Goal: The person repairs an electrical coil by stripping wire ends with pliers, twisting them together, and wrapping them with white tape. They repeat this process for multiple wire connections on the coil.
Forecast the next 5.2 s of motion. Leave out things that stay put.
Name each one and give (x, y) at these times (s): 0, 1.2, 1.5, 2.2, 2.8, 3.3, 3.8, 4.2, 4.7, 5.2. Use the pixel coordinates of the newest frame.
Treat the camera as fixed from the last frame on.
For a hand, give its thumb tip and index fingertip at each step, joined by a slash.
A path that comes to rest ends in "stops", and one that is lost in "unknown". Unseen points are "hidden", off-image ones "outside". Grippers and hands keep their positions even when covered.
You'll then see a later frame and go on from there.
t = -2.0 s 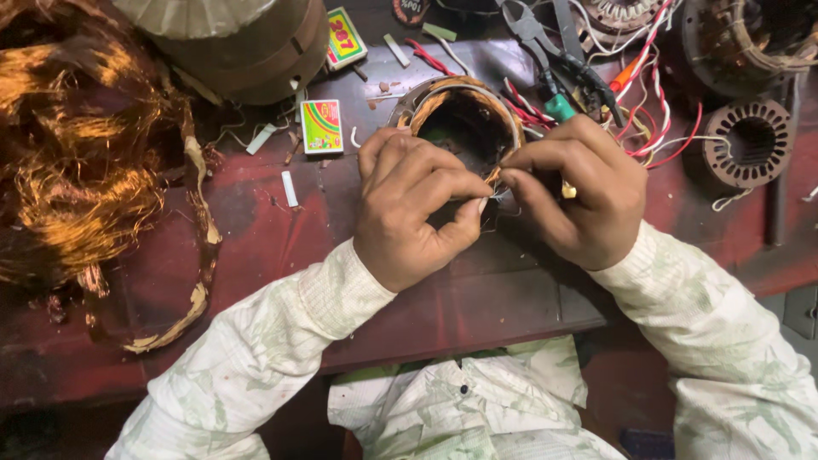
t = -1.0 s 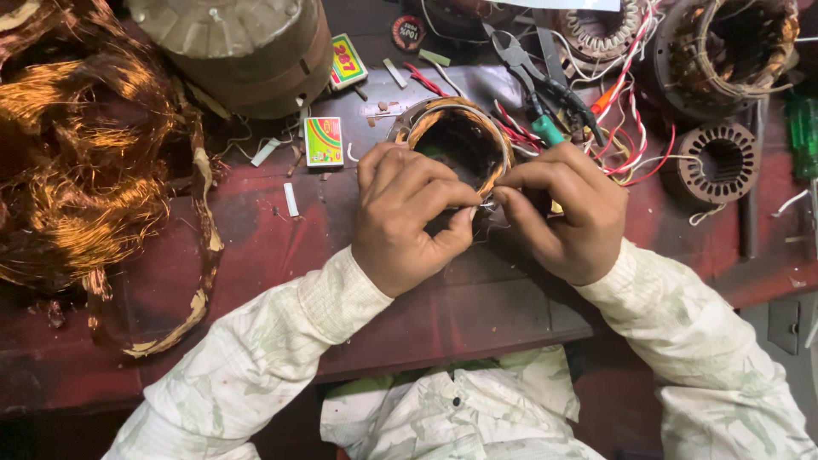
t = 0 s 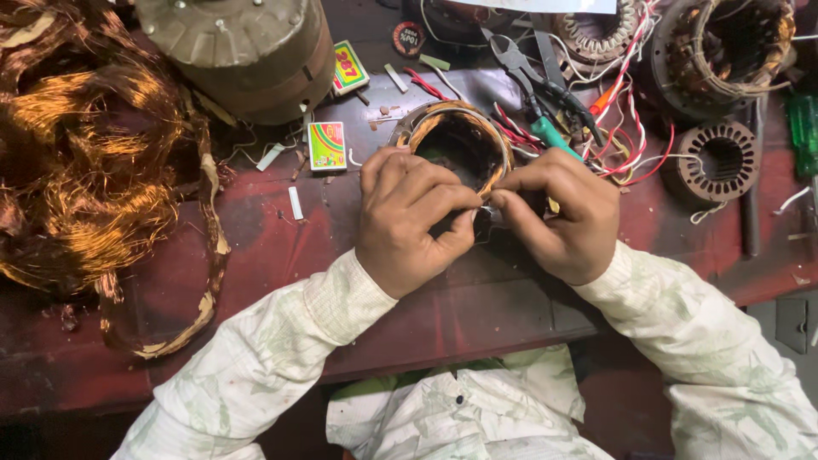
right hand: (499, 194)/(507, 183) (494, 213)/(501, 199) (516, 203)/(504, 192) (488, 215)/(494, 202) (504, 201)/(498, 190) (513, 189)/(493, 209) (494, 216)/(498, 207) (530, 213)/(522, 194) (504, 209)/(493, 222) (498, 225)/(503, 203)

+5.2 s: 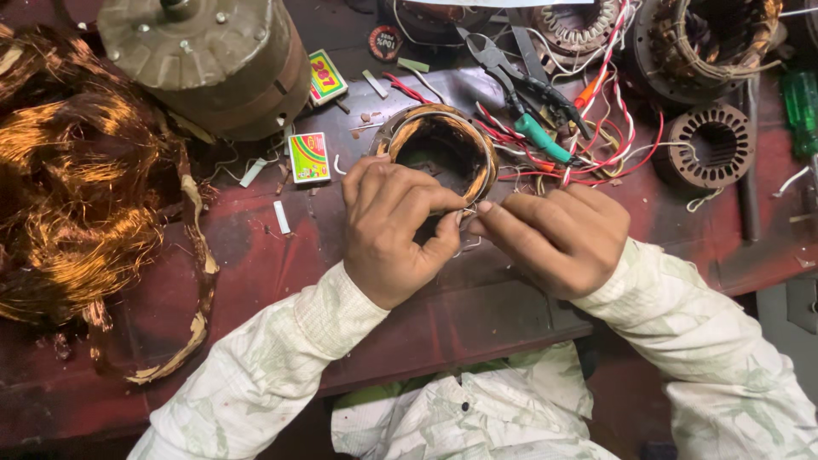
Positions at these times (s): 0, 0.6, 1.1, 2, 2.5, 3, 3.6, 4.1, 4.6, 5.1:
right hand: (485, 228)/(488, 206) (513, 202)/(497, 193) (497, 198)/(490, 230) (479, 204)/(481, 203) (482, 189)/(490, 215) (470, 202)/(482, 196) (474, 196)/(486, 197) (471, 190)/(483, 201) (559, 166)/(539, 193) (724, 107)/(652, 144)

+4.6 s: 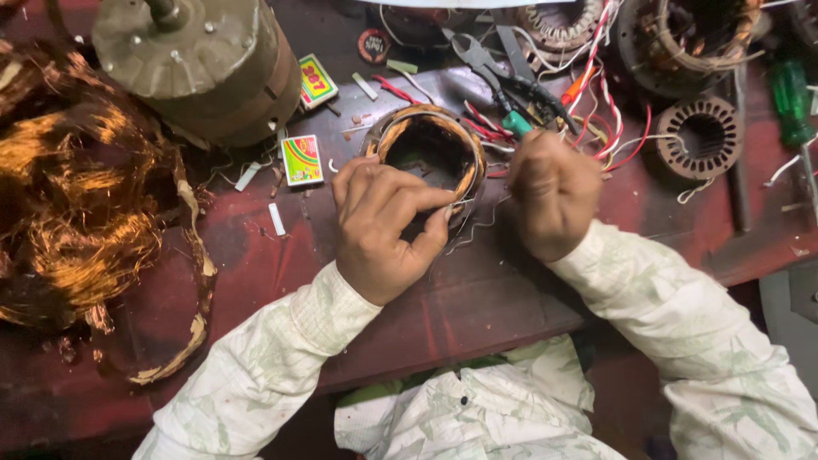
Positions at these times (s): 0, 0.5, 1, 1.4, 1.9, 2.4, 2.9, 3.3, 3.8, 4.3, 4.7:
white lead wire: hidden hidden hidden hidden hidden (472, 114) (464, 95) (471, 120) (432, 219) (393, 199) (317, 202)
white lead wire: (455, 207) (450, 215) (472, 230) (424, 272) stops
tangle of red and white test leads: (588, 112) (588, 112) (588, 112) (594, 104) (582, 115) (568, 123) stops
left hand: (443, 206)/(442, 198) (453, 212)/(449, 200) (478, 247)/(468, 219) (394, 180)/(392, 169) (332, 156)/(338, 147) (340, 150)/(342, 132) (378, 165)/(370, 186) (350, 171)/(381, 182) (353, 186)/(358, 163) (364, 181)/(379, 155) (279, 149)/(307, 111)
right hand: (537, 156)/(523, 184) (698, 89)/(634, 130) (506, 143)/(515, 129) (499, 157)/(492, 142) (501, 155)/(497, 144) (527, 139)/(537, 136) (529, 132)/(541, 134) (560, 182)/(575, 168) (504, 225)/(514, 220) (492, 237)/(489, 233) (530, 117)/(549, 106)

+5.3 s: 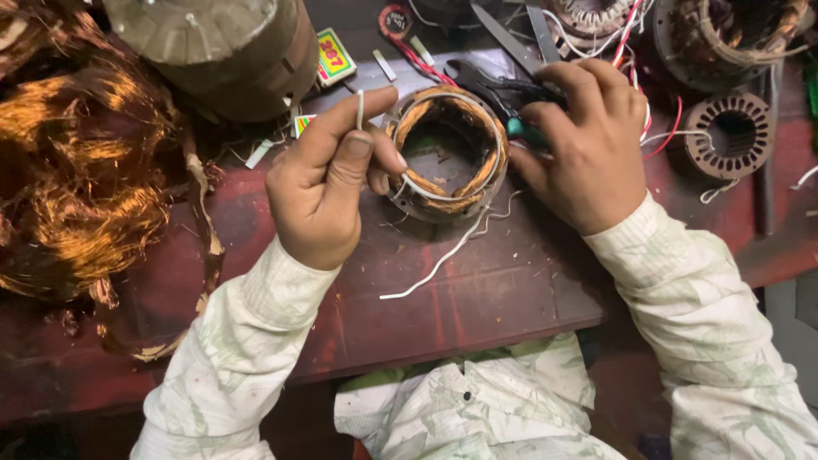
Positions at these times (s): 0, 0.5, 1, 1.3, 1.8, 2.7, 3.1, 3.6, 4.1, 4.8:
cutting pliers with green and black handles: (506, 95) (500, 106) (505, 113) (549, 105) (537, 94) (472, 160) (478, 173) (474, 181) (466, 172) (478, 185)
white lead wire: (362, 125) (377, 124) (403, 131) (406, 136) (409, 134) (420, 172) (434, 194) (433, 207) (423, 185) (436, 207)
tangle of red and white test leads: (633, 77) (633, 77) (633, 77) (594, 137) (640, 126) stops
left hand: (361, 136)/(377, 104) (373, 134)/(381, 121) (390, 139)/(391, 120) (395, 144)/(396, 123) (399, 151)/(396, 127) (411, 178)/(403, 158) (420, 193)/(413, 181) (420, 202)/(419, 189) (411, 186)/(404, 169) (414, 203)/(414, 191)
right hand: (514, 152)/(533, 122) (524, 130)/(535, 123) (508, 164)/(514, 134) (547, 141)/(563, 122) (560, 139)/(527, 91) (490, 174)/(481, 139) (483, 165)/(489, 139) (489, 175)/(508, 153) (469, 171)/(464, 126) (479, 161)/(482, 140)

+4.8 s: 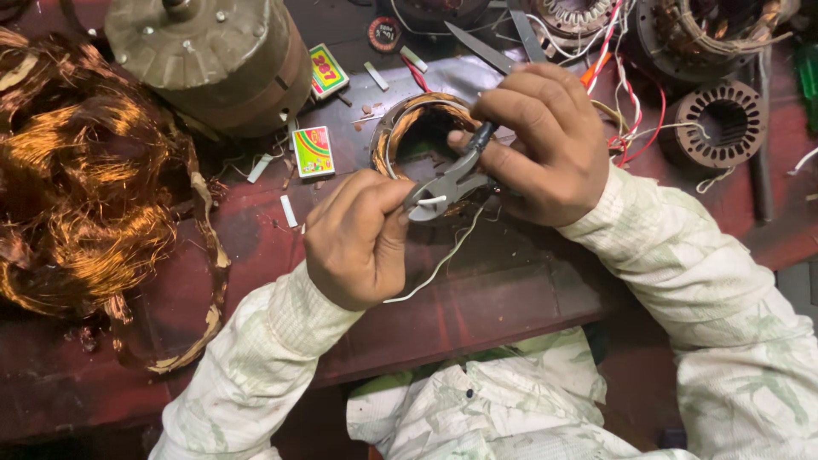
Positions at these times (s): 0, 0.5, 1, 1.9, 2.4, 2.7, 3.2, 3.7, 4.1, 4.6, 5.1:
cutting pliers with green and black handles: (463, 176) (439, 199) (522, 115) (490, 76) (466, 89) stops
white lead wire: (428, 201) (399, 202) (409, 147) (345, 92) (342, 98) (338, 101) (325, 108) (412, 151) (417, 149) (427, 204) (424, 191)
left hand: (407, 198)/(405, 186) (435, 221)/(380, 206) (448, 135)/(403, 120) (360, 87)/(357, 94) (359, 92)/(360, 107) (355, 102)/(344, 129) (347, 97)/(339, 107) (399, 151)/(405, 132) (409, 164)/(411, 135) (422, 206)/(425, 190) (422, 191)/(418, 182)
right hand: (469, 153)/(470, 133) (499, 217)/(468, 185) (500, 170)/(496, 138) (498, 125)/(504, 77) (495, 197)/(471, 82) (495, 186)/(471, 63) (517, 114)/(511, 60) (456, 227)/(482, 174) (444, 219)/(452, 203) (453, 197)/(455, 181) (457, 178)/(459, 164)

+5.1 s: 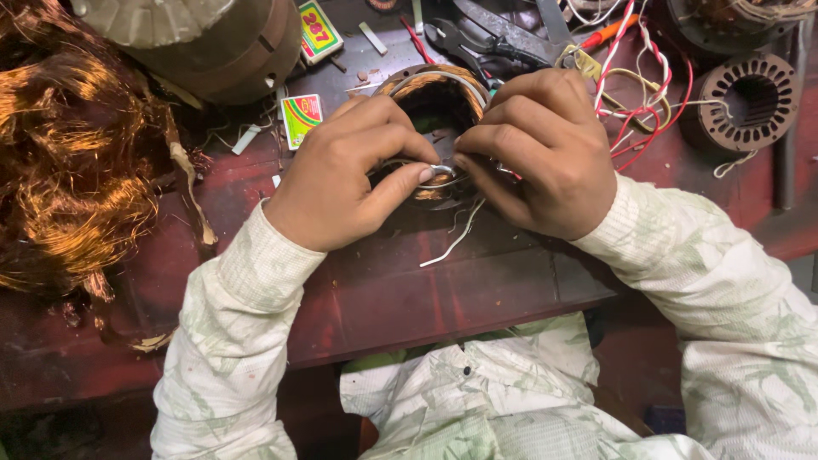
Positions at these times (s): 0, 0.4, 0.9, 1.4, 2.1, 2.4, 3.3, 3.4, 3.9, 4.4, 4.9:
white lead wire: (428, 170) (417, 165) (423, 167) (410, 159) (408, 161) (415, 165) (414, 161) stops
right hand: (465, 156)/(468, 141) (459, 157)/(465, 143) (457, 159)/(462, 142) (448, 181)/(459, 163) (440, 178)/(446, 159) (454, 149)/(459, 131) (459, 165)/(462, 148) (463, 153)/(463, 135) (459, 174)/(461, 157) (459, 161)/(462, 143) (463, 155)/(462, 139)

